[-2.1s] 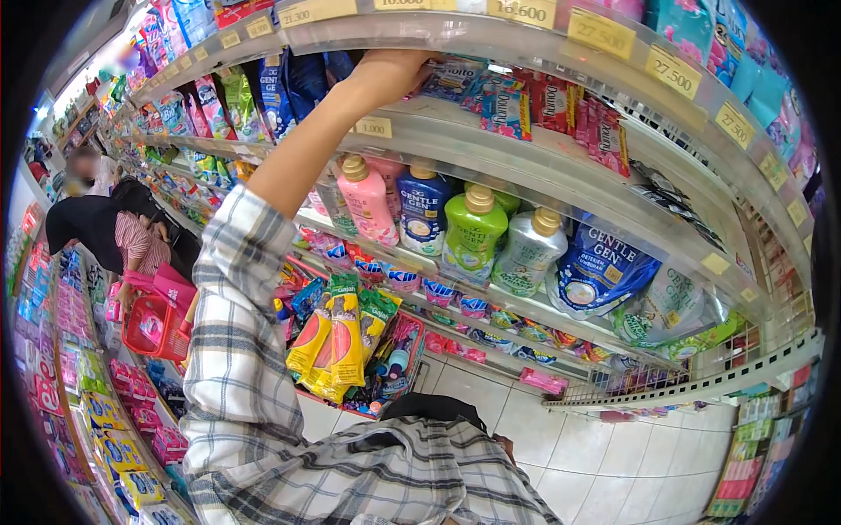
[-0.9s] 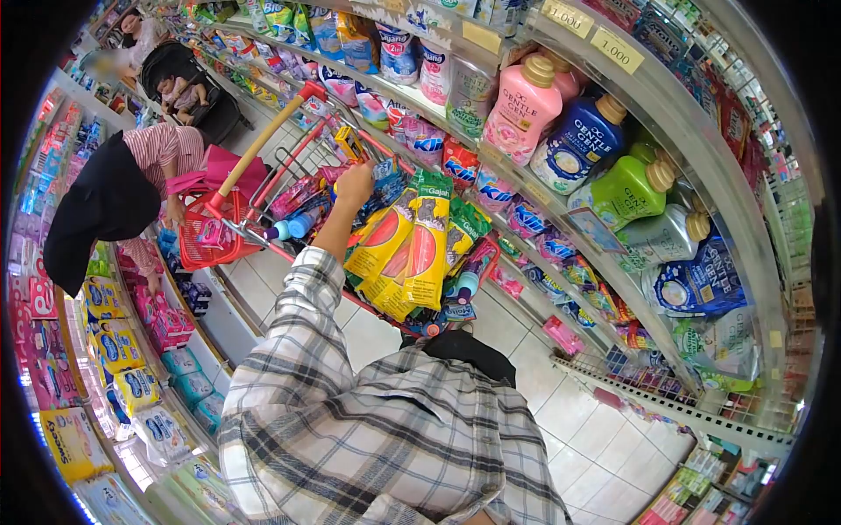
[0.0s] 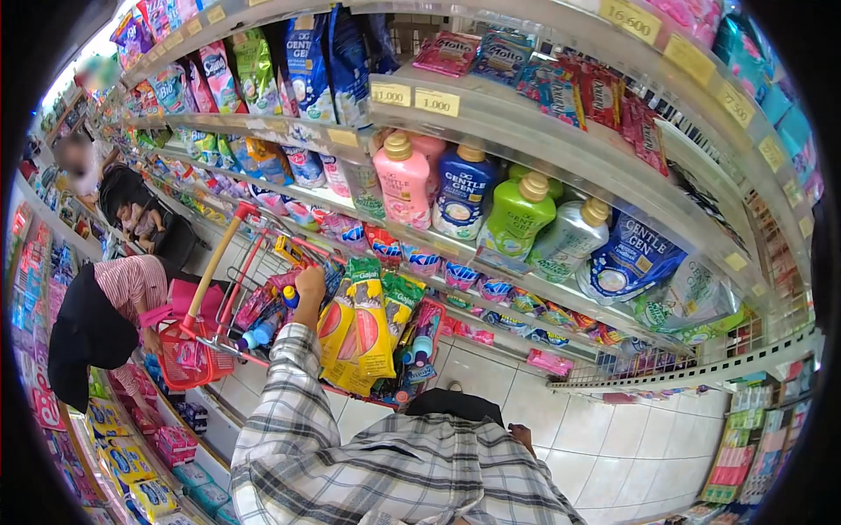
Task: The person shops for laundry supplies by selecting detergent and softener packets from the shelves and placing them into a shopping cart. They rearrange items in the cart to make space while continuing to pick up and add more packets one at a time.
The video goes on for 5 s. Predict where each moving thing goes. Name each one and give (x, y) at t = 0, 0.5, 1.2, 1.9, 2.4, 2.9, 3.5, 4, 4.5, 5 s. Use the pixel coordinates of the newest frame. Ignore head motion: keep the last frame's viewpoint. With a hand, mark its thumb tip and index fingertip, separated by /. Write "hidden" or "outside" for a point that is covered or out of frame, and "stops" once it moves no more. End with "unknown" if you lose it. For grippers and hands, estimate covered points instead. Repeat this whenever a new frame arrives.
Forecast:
black softener sachet pack: hidden hidden hidden hidden hidden hidden hidden hidden (572, 119) (271, 290)
left hand: (317, 276)/(317, 276) (368, 244)/(341, 239) (607, 108)/(598, 68) unknown
right hand: (508, 426)/(508, 428) (504, 428)/(506, 429) (509, 427)/(509, 421) (528, 415)/(524, 416) (531, 417)/(525, 418) (534, 414)/(527, 418) (535, 415)/(529, 419) (533, 419)/(528, 421) (510, 434)/(510, 431) (501, 430)/(500, 430)

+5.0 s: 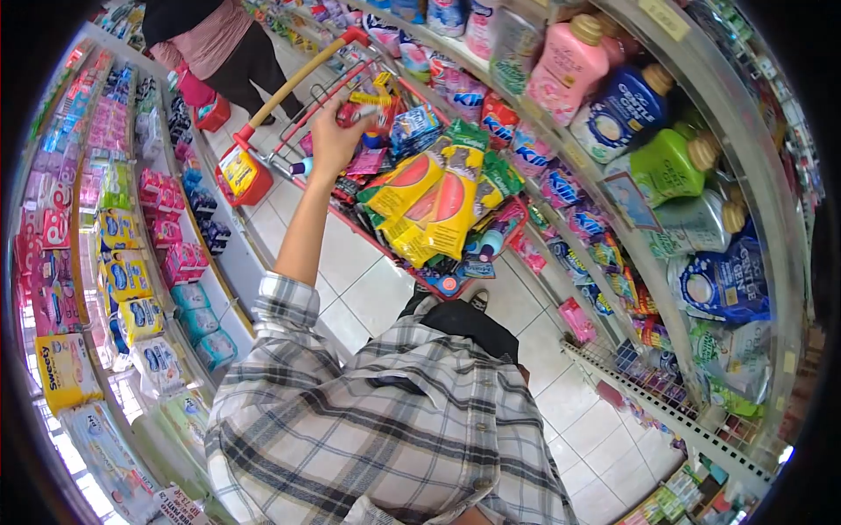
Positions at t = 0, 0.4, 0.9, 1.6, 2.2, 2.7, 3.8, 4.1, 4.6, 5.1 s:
red shopping cart: (401, 177) (401, 177) (401, 177) (408, 175) (419, 202) (441, 235) (480, 249) (487, 258) (492, 273) (494, 275)
black softener sachet pack: (361, 115) (365, 140) (460, 252) stops
left hand: (376, 118)/(360, 102) (370, 147)/(370, 137) (345, 169)/(334, 151) (330, 196)/(309, 192) (347, 232)/(323, 226) (375, 279)/(345, 263) (379, 156)/(357, 143) (382, 144)/(365, 147) stops
right hand: (510, 363)/(509, 362) (510, 344)/(509, 346) (493, 317)/(491, 319) (487, 270)/(485, 260) (498, 304)/(510, 288) (522, 340)/(533, 331) (727, 363)/(733, 357) (763, 94)/(771, 96) (715, 47)/(740, 69) (719, 43)/(734, 58)

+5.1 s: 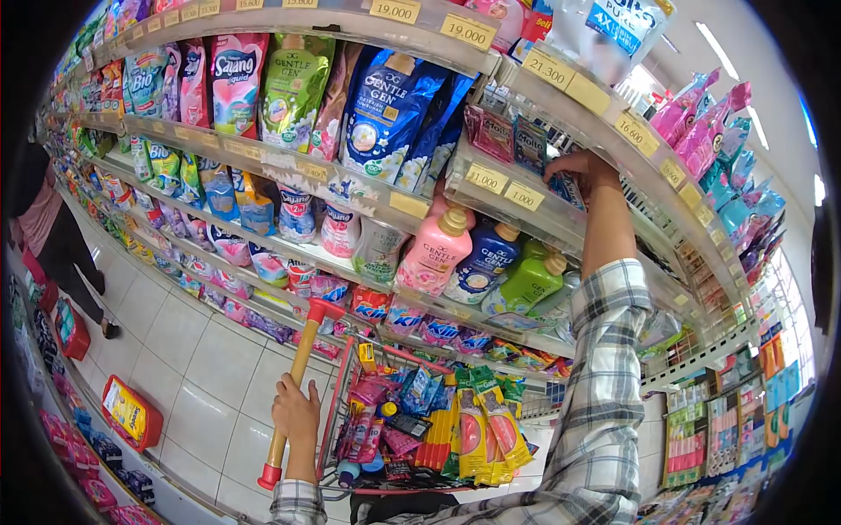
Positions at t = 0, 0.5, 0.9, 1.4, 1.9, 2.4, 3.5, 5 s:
red Downy sachet pack: (592, 192) (592, 192) (592, 192) (592, 192) (592, 192) (592, 192) (592, 192) (609, 218)
right hand: (547, 168)/(557, 168) (551, 178)/(557, 179) (552, 176)/(565, 165) (554, 185)/(571, 171) (557, 203)/(574, 185) (579, 173)/(593, 151) (569, 154)/(576, 141) (610, 214)/(614, 199)

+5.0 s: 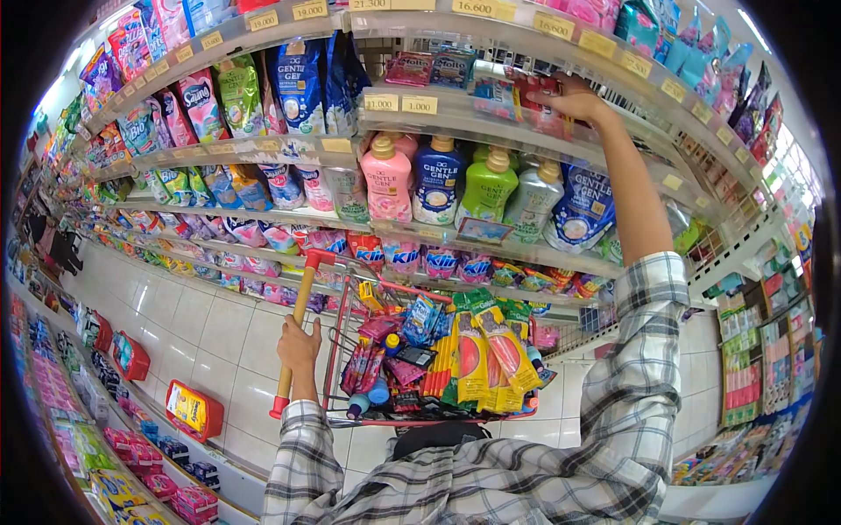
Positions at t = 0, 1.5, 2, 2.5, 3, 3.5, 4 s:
red Downy sachet pack: (544, 105) (510, 288) (432, 384) hidden hidden hidden hidden
red Downy sachet pack: hidden hidden hidden hidden (567, 120) (549, 108) (574, 102)
left hand: (317, 322)/(292, 322) (371, 349)/(356, 332) (430, 395)/(424, 385) (410, 368)/(409, 362) (494, 250)/(484, 246) (559, 113)/(528, 79) (572, 111)/(565, 86)
right hand: (531, 96)/(544, 85) (506, 307)/(510, 300) (489, 399)/(488, 392) (549, 396)/(543, 393) (573, 420)/(568, 419) (532, 462)/(526, 463) (529, 462)/(524, 463)

